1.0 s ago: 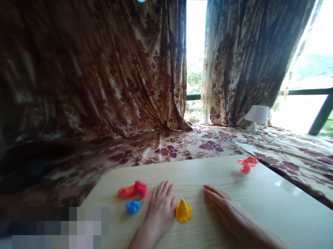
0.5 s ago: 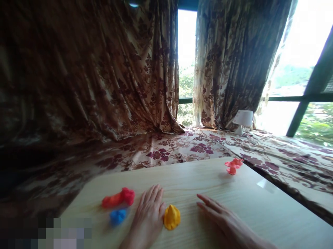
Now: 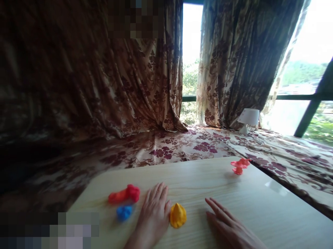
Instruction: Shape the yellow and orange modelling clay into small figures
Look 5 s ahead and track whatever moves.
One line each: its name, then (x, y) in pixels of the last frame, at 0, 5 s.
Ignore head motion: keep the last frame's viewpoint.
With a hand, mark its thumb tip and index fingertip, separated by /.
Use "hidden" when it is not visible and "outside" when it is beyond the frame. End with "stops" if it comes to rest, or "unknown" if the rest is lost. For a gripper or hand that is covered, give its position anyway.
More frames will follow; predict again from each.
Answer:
right hand: (212, 228)/(200, 210) (215, 224)/(204, 204)

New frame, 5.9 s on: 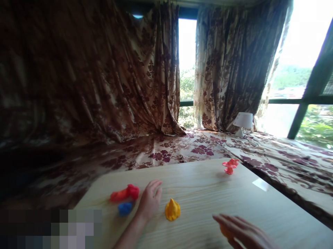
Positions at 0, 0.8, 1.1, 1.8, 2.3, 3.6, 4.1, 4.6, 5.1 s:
smaller piece of yellow modelling clay: (225, 232) (171, 182) stops
left hand: (160, 186)/(163, 180) (170, 183)/(171, 174) (171, 183)/(172, 176) (172, 187)/(172, 178) (171, 185)/(172, 182) (170, 188)/(170, 181) stops
right hand: (217, 216)/(207, 198) (171, 189)/(167, 175) (172, 188)/(168, 174) (174, 187)/(170, 180) (174, 185)/(172, 184) (174, 186)/(170, 184) (174, 186)/(170, 181) (175, 185)/(171, 179) (174, 188)/(173, 183)

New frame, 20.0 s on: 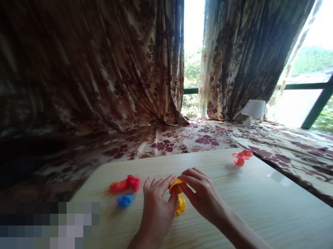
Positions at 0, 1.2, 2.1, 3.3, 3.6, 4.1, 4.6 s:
right hand: (180, 183)/(174, 183) (180, 182)/(180, 186) (181, 182)/(180, 186) (180, 183)/(180, 189) (179, 182)/(181, 187) (181, 181)/(178, 181) (183, 183)/(173, 180)

